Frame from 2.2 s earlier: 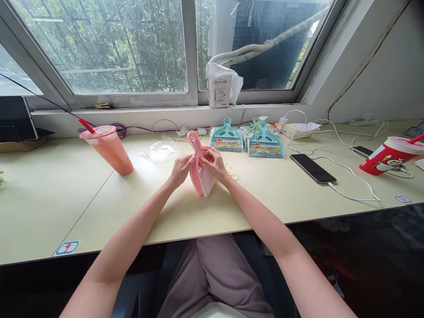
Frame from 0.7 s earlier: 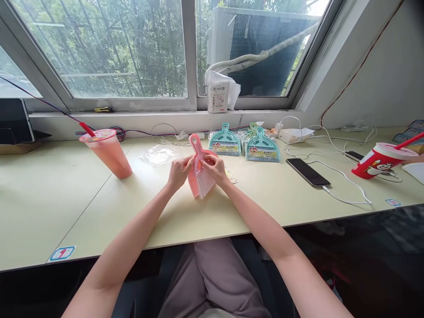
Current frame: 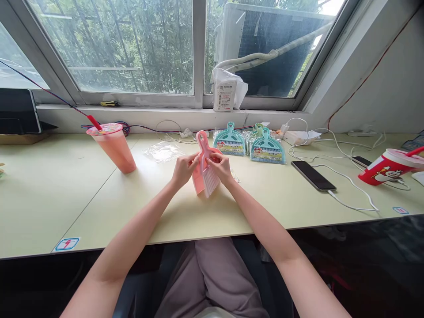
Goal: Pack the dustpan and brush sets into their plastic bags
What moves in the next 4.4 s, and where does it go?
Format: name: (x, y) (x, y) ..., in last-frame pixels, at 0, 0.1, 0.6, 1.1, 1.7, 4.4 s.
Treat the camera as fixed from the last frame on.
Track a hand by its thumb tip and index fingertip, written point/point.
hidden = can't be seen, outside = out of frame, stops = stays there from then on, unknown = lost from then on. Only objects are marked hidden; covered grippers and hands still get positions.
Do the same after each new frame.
pink dustpan: (200, 168) (200, 167) (201, 165) (186, 171) (180, 179) (203, 178)
pink brush with white bristles: (207, 165) (207, 165) (214, 164) (222, 158) (220, 175) (203, 176)
left hand: (199, 156)/(204, 158) (199, 156)/(203, 156) (190, 153)/(190, 162) (179, 155)/(177, 163) (179, 163)/(176, 170) (204, 169)/(202, 167)
right hand: (206, 159)/(209, 160) (206, 158)/(209, 160) (212, 152)/(214, 158) (222, 152)/(224, 154) (225, 162)/(226, 163) (205, 162)/(206, 166)

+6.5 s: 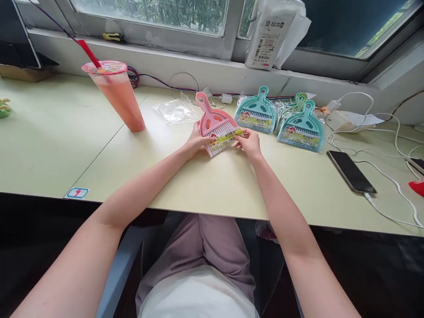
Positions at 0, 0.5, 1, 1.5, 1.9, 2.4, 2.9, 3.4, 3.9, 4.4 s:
pink dustpan: (217, 126) (211, 117) (220, 122) (228, 124) (226, 128) (226, 133) (223, 136) (223, 128) (223, 124) (226, 117)
pink brush with white bristles: (217, 126) (211, 117) (220, 122) (227, 124) (225, 127) (225, 132) (222, 135) (222, 127) (223, 122) (225, 116)
colorful paper label card: (225, 137) (222, 131) (229, 132) (236, 130) (235, 132) (235, 136) (232, 136) (232, 132) (231, 130) (230, 126)
clear plastic bag: (176, 111) (176, 111) (176, 111) (176, 111) (176, 124) (180, 121) (181, 115) (192, 102) (213, 106) (219, 101)
left hand: (216, 139)/(208, 119) (212, 132)/(200, 116) (223, 142)/(214, 118) (198, 130)/(198, 116) (185, 128)/(188, 128) (197, 134)/(199, 132) (189, 131)/(200, 126) (194, 127)/(205, 115) (214, 134)/(226, 125) (206, 112)/(212, 117)
right hand: (232, 136)/(237, 134) (226, 132)/(230, 128) (232, 133)/(234, 130) (239, 131)/(241, 128) (237, 132)/(239, 129) (238, 135)/(240, 131) (236, 136)/(238, 133) (235, 133)/(237, 130) (234, 129)/(236, 127) (236, 128)/(238, 127)

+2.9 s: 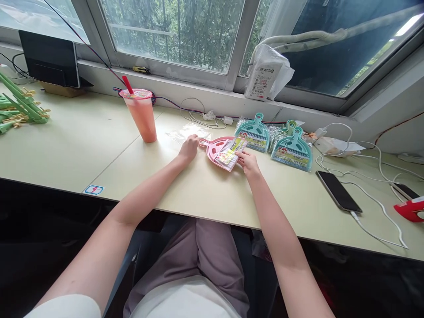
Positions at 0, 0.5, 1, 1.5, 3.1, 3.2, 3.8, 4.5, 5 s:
pink dustpan: (223, 152) (224, 146) (224, 142) (226, 137) (239, 136) (239, 135) (236, 134) (233, 135) (233, 138)
pink brush with white bristles: (223, 151) (223, 145) (224, 141) (226, 136) (239, 136) (239, 135) (235, 134) (233, 134) (232, 137)
colorful paper label card: (231, 153) (231, 149) (230, 147) (230, 144) (236, 150) (237, 149) (238, 145) stops
clear plastic bag: (189, 133) (200, 123) (216, 128) (222, 124) (239, 129) (240, 128) (234, 129) stops
left hand: (195, 146)/(204, 142) (199, 143)/(210, 134) (216, 149)/(227, 143) (210, 132)/(215, 136) unknown
right hand: (235, 153)/(236, 150) (234, 150)/(236, 148) (233, 147)/(235, 145) (235, 146)/(237, 145) (252, 141)/(242, 143) (252, 141)/(242, 142) (239, 146)/(243, 143) (236, 146)/(240, 145) (234, 147)/(239, 146)

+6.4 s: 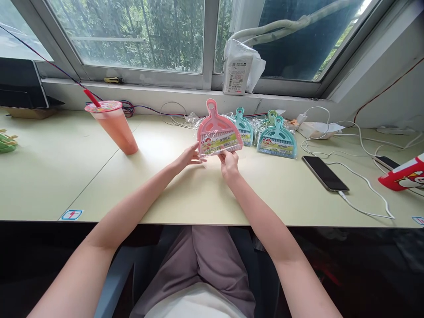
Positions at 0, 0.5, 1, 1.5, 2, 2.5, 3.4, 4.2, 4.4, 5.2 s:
pink dustpan: (219, 134) (209, 141) (208, 142) (205, 143) (208, 143) (205, 141) (200, 144) (201, 141) (202, 138) (205, 138)
pink brush with white bristles: (218, 133) (209, 140) (207, 141) (204, 142) (207, 142) (204, 141) (199, 143) (200, 140) (201, 137) (205, 137)
colorful paper label card: (219, 142) (213, 148) (211, 149) (207, 151) (211, 151) (207, 150) (202, 151) (203, 148) (203, 146) (206, 147)
clear plastic bag: (214, 133) (207, 139) (207, 151) (205, 149) (207, 149) (204, 146) (201, 146) (201, 143) (202, 141) (205, 140)
left hand: (202, 143)/(207, 150) (200, 144)/(200, 138) unknown
right hand: (221, 146)/(225, 143) (216, 148)/(218, 146) (214, 151)/(215, 149) (211, 151)/(212, 148) (213, 151)/(215, 149) (213, 149)/(212, 150) (218, 144)/(219, 146) (220, 144)/(218, 147) (221, 144)/(218, 147) (221, 142)/(221, 140)

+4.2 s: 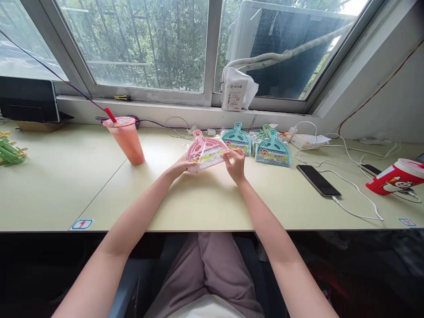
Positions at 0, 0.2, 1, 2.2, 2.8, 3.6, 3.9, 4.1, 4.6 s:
pink dustpan: (206, 152) (207, 149) (210, 149) (227, 145) (235, 141) (235, 144) (235, 144) (235, 144) (233, 153)
pink brush with white bristles: (205, 151) (206, 149) (210, 148) (227, 144) (235, 140) (235, 143) (235, 143) (235, 143) (234, 151)
colorful paper label card: (209, 158) (210, 157) (212, 157) (227, 152) (233, 146) (234, 151) (234, 151) (234, 151) (231, 158)
clear plastic bag: (206, 154) (207, 152) (210, 151) (227, 147) (234, 141) (234, 145) (234, 145) (234, 145) (233, 154)
left hand: (201, 164)/(203, 148) (204, 164)/(202, 144) (198, 152)/(198, 141) (213, 153)/(210, 154) (222, 146)/(217, 144) (215, 158)/(216, 158) (197, 156)/(201, 161) (198, 156)/(202, 162) (201, 158)/(204, 163)
right hand: (223, 155)/(221, 158) (224, 154)/(221, 157) (224, 153)/(223, 151) (241, 153)/(240, 150) (237, 153)/(233, 149) (235, 158)/(230, 155) (233, 164)/(230, 166) (234, 162)/(231, 163) (246, 157)/(249, 163)

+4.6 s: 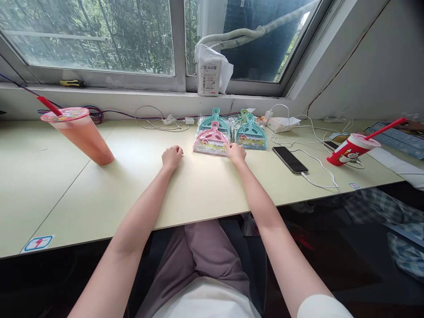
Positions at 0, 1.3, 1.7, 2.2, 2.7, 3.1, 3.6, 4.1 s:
pink dustpan: (212, 141) (192, 144) (188, 142) (195, 144) (203, 138) (204, 137) (207, 136) (202, 142)
pink brush with white bristles: (213, 140) (192, 143) (187, 141) (194, 143) (202, 137) (204, 136) (207, 135) (201, 141)
colorful paper label card: (211, 147) (193, 157) (195, 153) (204, 153) (208, 146) (208, 144) (212, 141) (210, 147)
clear plastic bag: (212, 142) (192, 147) (189, 144) (195, 142) (198, 133) (200, 131) (199, 130) (191, 124)
left hand: (179, 150)/(183, 155) (185, 142)/(183, 138) (179, 142)/(177, 139) (174, 138)/(179, 140) (179, 137)/(185, 143) (185, 140)/(190, 145) (198, 154)/(199, 159) (174, 135)/(180, 145)
right hand: (226, 144)/(229, 150) (201, 152)/(203, 156) (204, 146)/(205, 154) (206, 145)/(208, 144) (214, 142)/(215, 141) (215, 141)/(217, 140) (218, 141)/(219, 139) (215, 142)/(216, 140)

